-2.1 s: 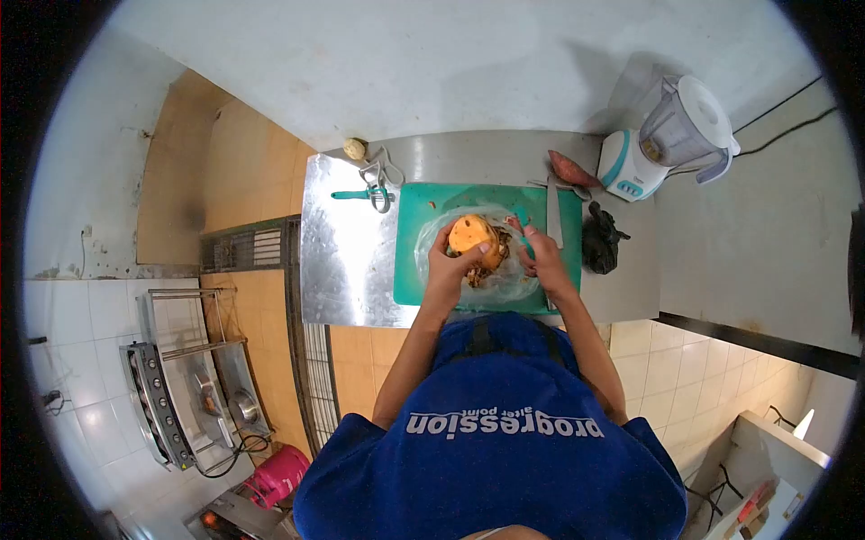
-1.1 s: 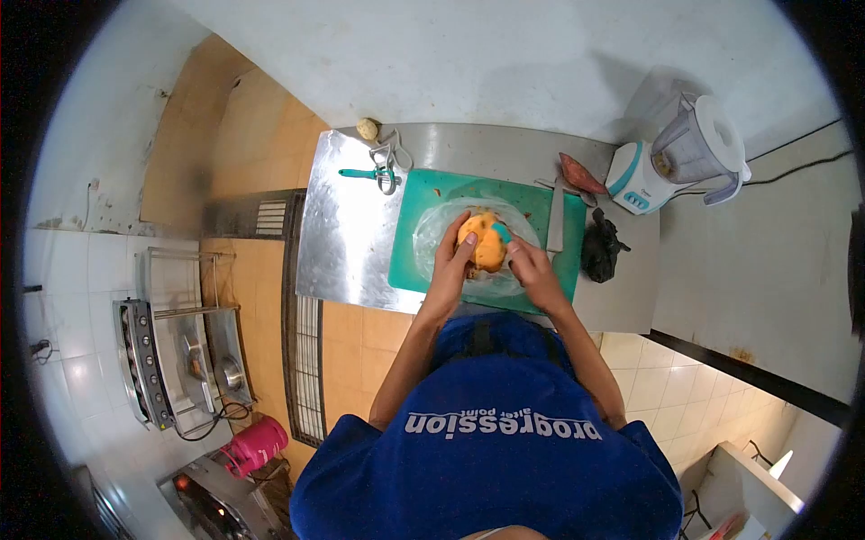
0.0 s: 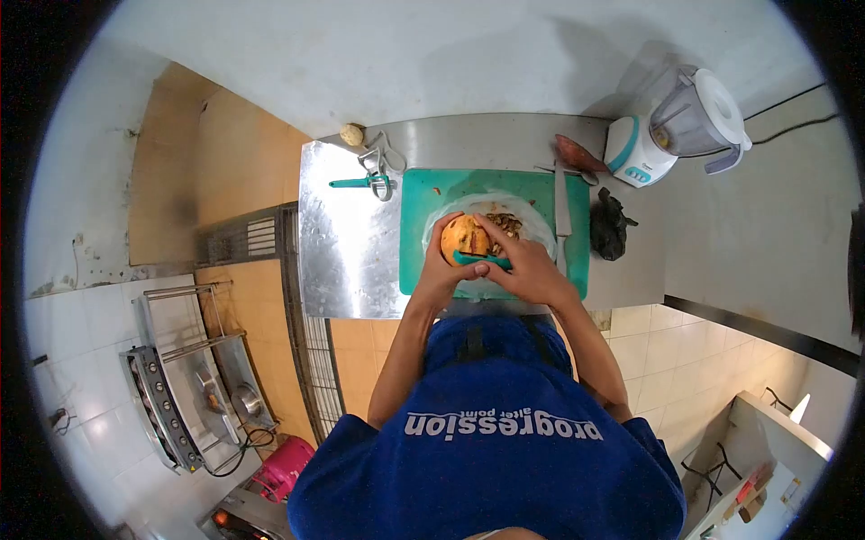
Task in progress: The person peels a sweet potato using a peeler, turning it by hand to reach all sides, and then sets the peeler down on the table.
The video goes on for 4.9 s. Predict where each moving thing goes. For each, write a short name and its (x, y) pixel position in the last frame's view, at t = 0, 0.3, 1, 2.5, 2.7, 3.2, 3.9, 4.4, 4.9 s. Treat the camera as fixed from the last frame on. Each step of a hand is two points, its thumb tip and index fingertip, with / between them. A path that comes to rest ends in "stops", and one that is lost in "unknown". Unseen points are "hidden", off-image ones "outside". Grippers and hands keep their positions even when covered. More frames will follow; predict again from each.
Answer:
teal straight peeler: (480, 261) (480, 245) (485, 248) (478, 251) (481, 254) (479, 255) (480, 255) (477, 243) (475, 240)
left hand: (487, 262)/(462, 213) (482, 251)/(464, 211) (489, 250)/(471, 208) (482, 249)/(463, 213) (486, 255)/(469, 212) (484, 251)/(469, 217) (486, 255)/(463, 211) (482, 241)/(458, 207) (484, 235)/(455, 207)

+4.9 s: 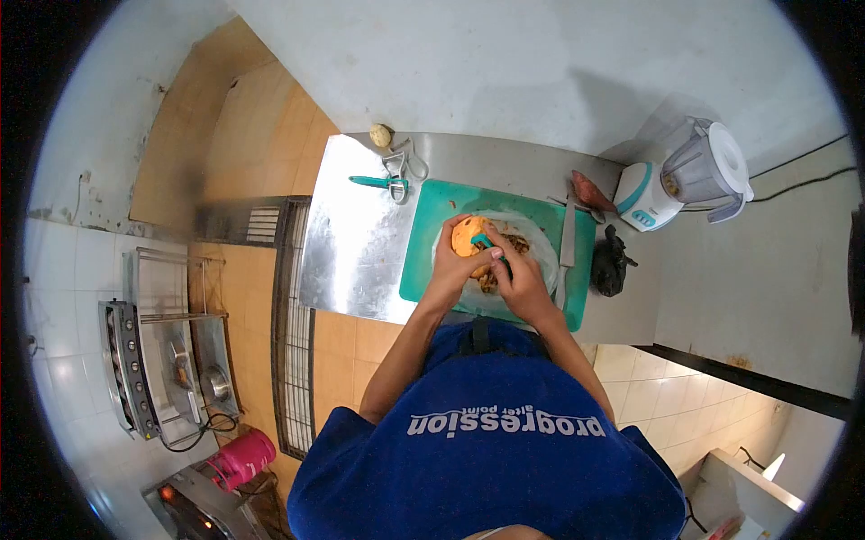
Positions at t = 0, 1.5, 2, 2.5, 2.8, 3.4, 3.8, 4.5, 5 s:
peeled orange sweet potato: (470, 242) (497, 262) (489, 259) (486, 251) (485, 251) (493, 253) (493, 251) (478, 243) (482, 246)
teal straight peeler: (489, 248) (509, 241) (495, 246) (492, 246) (489, 248) (516, 246) (503, 240) (489, 247) (498, 238)
left hand: (498, 246)/(473, 216) (478, 235)/(487, 238) (471, 224)/(481, 227) (468, 225)/(478, 221) (466, 224)/(476, 221) (469, 227)/(484, 222) (472, 227)/(482, 220) (459, 227)/(467, 216) (463, 228)/(471, 216)
right hand: (494, 256)/(491, 222) (513, 249)/(509, 221) (504, 254)/(496, 224) (504, 253)/(498, 222) (500, 256)/(493, 225) (517, 243)/(514, 212) (511, 253)/(510, 221) (498, 259)/(494, 227) (504, 248)/(502, 216)

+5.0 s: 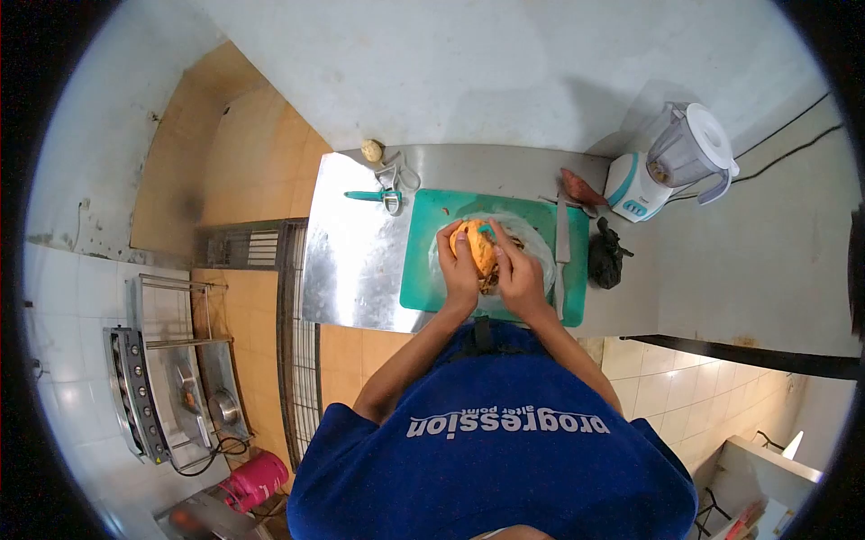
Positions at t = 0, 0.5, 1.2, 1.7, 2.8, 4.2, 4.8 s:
peeled orange sweet potato: (476, 246) (475, 248) (480, 253) (472, 244) (472, 244) (467, 258) (489, 265)
teal straight peeler: (491, 236) (490, 237) (489, 247) (490, 236) (492, 237) (528, 235) (533, 232)
left hand: (456, 229)/(463, 218) (454, 231)/(460, 220) (461, 235)/(472, 228) (460, 233)/(461, 221) (460, 235)/(460, 221) (449, 232)/(462, 228) (498, 280)/(490, 236)
right hand: (497, 245)/(493, 214) (497, 249)/(492, 219) (502, 253)/(496, 224) (497, 249)/(491, 221) (499, 248)/(496, 220) (526, 249)/(524, 223) (530, 259)/(528, 241)

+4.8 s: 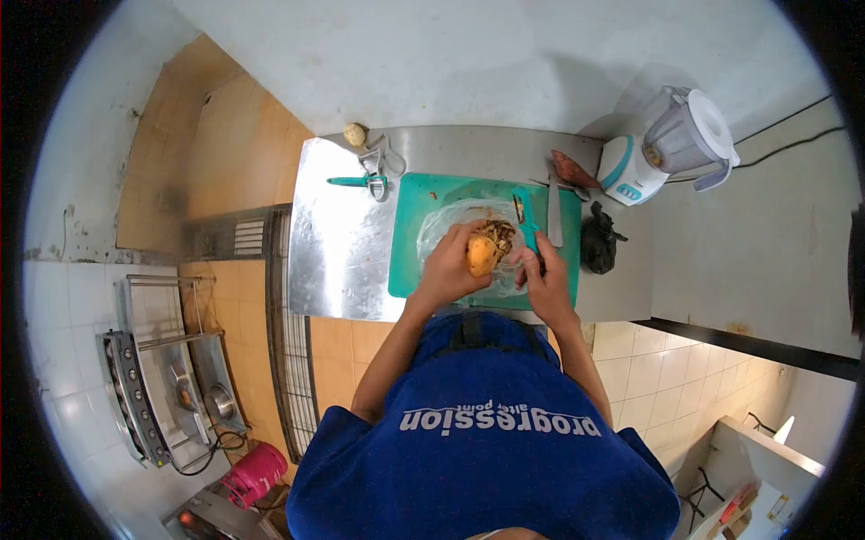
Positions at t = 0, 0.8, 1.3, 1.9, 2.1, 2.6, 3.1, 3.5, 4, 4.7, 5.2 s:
peeled orange sweet potato: (480, 254) (486, 277) (486, 281) (470, 277) (472, 267) (474, 254) (473, 253) (472, 253) (475, 251) (472, 250) (466, 256)
teal straight peeler: (526, 220) (500, 243) (517, 241) (534, 244) (522, 252) (515, 240) (506, 244) (509, 268) (493, 262) (490, 264) (513, 252)
left hand: (490, 269)/(481, 223) (479, 293)/(506, 243) (484, 299)/(504, 248) (469, 296)/(480, 248) (477, 283)/(482, 240) (458, 223)/(483, 231) (444, 218)/(477, 225) (450, 222)/(483, 229) stops
right hand: (523, 248)/(521, 229) (518, 269)/(522, 260) (534, 263)/(525, 267) (540, 273)/(541, 271) (534, 276)/(537, 273) (525, 267)/(527, 255) (513, 269)/(520, 259) (505, 282)/(509, 266) (522, 261)/(520, 248) (508, 282)/(515, 266) (513, 283)/(517, 271)

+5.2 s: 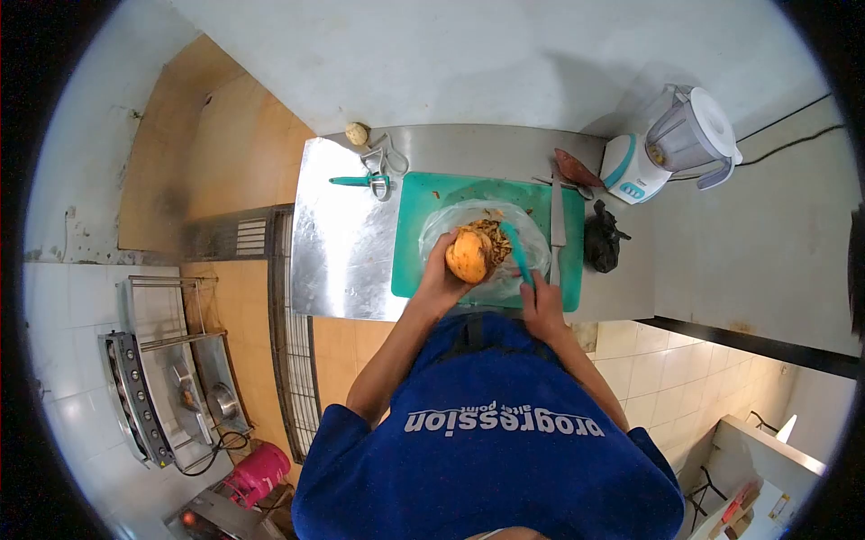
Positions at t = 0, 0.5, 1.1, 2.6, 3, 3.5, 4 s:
peeled orange sweet potato: (469, 255) (476, 248) (469, 246) (488, 219) (488, 210) (459, 215) (456, 218)
teal straight peeler: (516, 251) (503, 244) (494, 245) (507, 220) (511, 208) (481, 214) (484, 203)
left hand: (455, 227)/(481, 227) (453, 227)/(474, 216) (489, 266)/(469, 214) (515, 217)/(480, 199) (514, 210)/(484, 190) (482, 212)/(459, 191) (453, 195)/(450, 186)
right hand: (516, 283)/(520, 270) (518, 265)/(516, 255) (505, 257)/(504, 234) (515, 236)/(508, 198) (521, 224)/(517, 193) (490, 228)/(491, 189) (489, 221)/(487, 180)

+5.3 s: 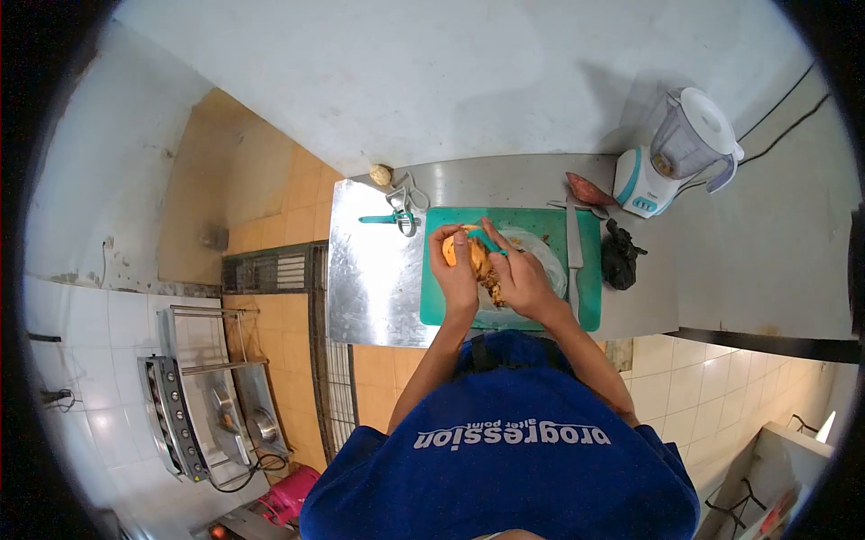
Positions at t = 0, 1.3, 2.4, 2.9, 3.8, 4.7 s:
right hand: (493, 250)/(488, 219) (493, 249)/(483, 224) (493, 249)/(487, 228) (487, 252)/(480, 229) (493, 250)/(506, 217) (499, 246)/(496, 225)

